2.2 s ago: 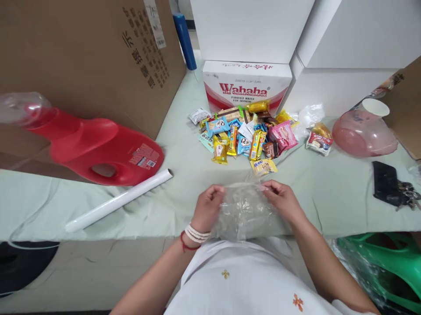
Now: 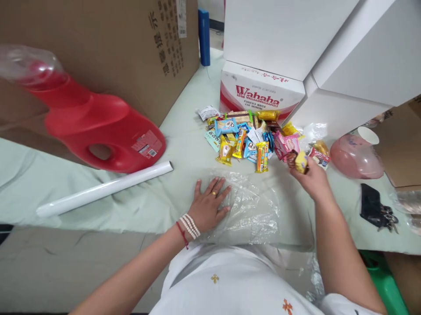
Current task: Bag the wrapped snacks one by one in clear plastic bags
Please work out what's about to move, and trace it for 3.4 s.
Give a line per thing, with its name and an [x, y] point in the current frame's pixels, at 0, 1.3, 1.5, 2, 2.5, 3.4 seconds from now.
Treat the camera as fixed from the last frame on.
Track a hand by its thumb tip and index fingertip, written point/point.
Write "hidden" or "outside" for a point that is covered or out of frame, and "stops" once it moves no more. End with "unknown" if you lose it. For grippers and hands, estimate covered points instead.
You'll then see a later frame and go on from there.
clear plastic bag: [249, 208] [239, 206] [239, 205] [240, 188] [232, 186] [230, 188]
yellow and brown snack packets: [299, 162] [241, 196] [241, 196] [241, 196] [237, 193] [237, 190]
left hand: [228, 206]/[231, 188] [201, 239]/[213, 223] [199, 230]/[205, 230] [213, 181]/[206, 188] [196, 180]/[199, 175] [236, 201]/[242, 197]
right hand: [285, 170]/[289, 160] [260, 232]/[255, 218] [269, 240]/[263, 238] [275, 193]/[274, 196] [241, 196]/[234, 192] [244, 190]/[238, 191]

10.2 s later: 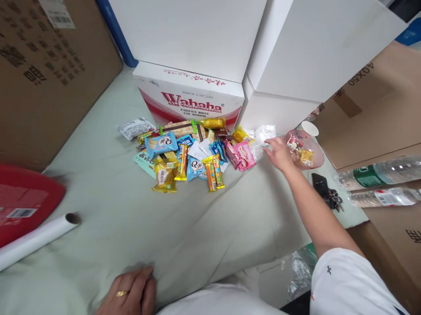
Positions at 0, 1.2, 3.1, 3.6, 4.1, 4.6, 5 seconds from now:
clear plastic bag: [264, 138] [211, 237] hidden [220, 245] [225, 238] [211, 233] [211, 227]
right hand: [269, 148]/[268, 144] [232, 234]/[236, 237] unknown

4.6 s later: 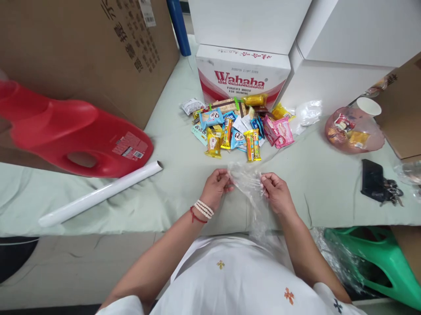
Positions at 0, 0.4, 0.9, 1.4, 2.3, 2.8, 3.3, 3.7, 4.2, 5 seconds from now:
clear plastic bag: [250, 188] [250, 184] [250, 182] [249, 187] [236, 196] [251, 195] [252, 194] [250, 197] [248, 197] [247, 203]
bunch of yellow-orange snack bars: [253, 145] [253, 145] [253, 145] [253, 145] [253, 145] [253, 145] [253, 145] [252, 144] [235, 116] [255, 147]
light blue snack packet: [239, 140] [239, 140] [239, 140] [239, 140] [239, 140] [239, 140] [239, 140] [239, 140] [239, 140] [248, 162]
left hand: [233, 172]/[228, 174] [257, 197]/[248, 202] [250, 193]/[245, 197] [244, 192]/[242, 196] [198, 178]/[194, 185] [220, 184]/[224, 180] [226, 211]/[232, 184] [239, 196]/[241, 179] [235, 207]/[237, 186] [232, 205]/[233, 184]
right hand: [261, 176]/[262, 180] [260, 169]/[261, 173] [256, 192]/[260, 188] [258, 185]/[258, 180] [274, 188]/[273, 191] [285, 184]/[284, 186] [289, 190]/[288, 189] [251, 150]/[261, 146] [234, 130]/[242, 126] [263, 157]/[261, 147]

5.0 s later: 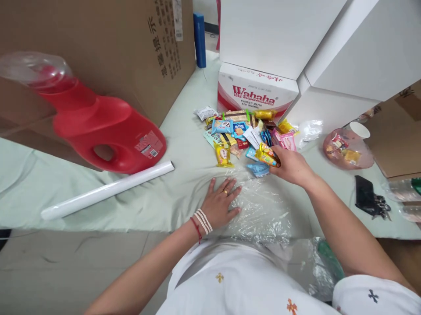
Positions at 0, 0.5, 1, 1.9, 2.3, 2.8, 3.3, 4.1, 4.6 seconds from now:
clear plastic bag: [255, 208] [257, 205] [253, 208] [254, 203] [249, 196] [250, 188] [250, 188] [252, 197] [259, 193]
bunch of yellow-orange snack bars: [267, 155] [301, 120] [248, 196] [254, 198] [254, 198] [254, 198] [258, 198] [249, 197] [252, 193]
light blue snack packet: [259, 169] [274, 157] stops
left hand: [240, 209]/[242, 188] [240, 208]/[241, 185] [234, 207]/[236, 184] [224, 205]/[225, 208] [235, 244]/[244, 225] [214, 174]/[212, 169] [254, 204]/[259, 197] [216, 182]/[217, 176] [246, 193]/[244, 196]
right hand: [273, 165]/[272, 156] [291, 136]/[297, 127] [254, 205]/[249, 189] [287, 218]/[282, 219] [277, 193]/[276, 197] [278, 192]/[278, 197] [257, 178]/[254, 166] [260, 207]/[246, 204] [258, 205]/[244, 203]

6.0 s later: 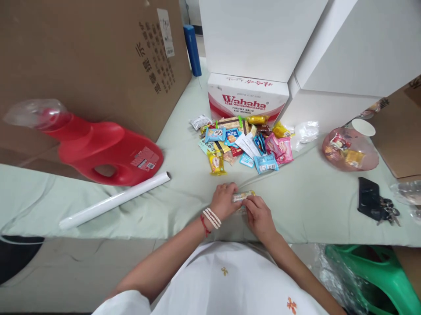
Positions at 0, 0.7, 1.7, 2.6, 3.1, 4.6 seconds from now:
clear plastic bag: [243, 198] [241, 205] [241, 201] [240, 201] [259, 192] [348, 143]
bunch of yellow-orange snack bars: [243, 197] [240, 205] [241, 201] [240, 201] [258, 192] [348, 143]
left hand: [240, 203]/[238, 194] [240, 200]/[235, 203] [237, 201]/[237, 200] [237, 197]/[235, 194] [256, 198]/[257, 189] [208, 210]/[207, 211]
right hand: [248, 205]/[239, 203] [250, 205]/[241, 203] [249, 204]/[241, 202] [237, 219]/[230, 205] [268, 194]/[261, 189] [307, 151]/[306, 155]

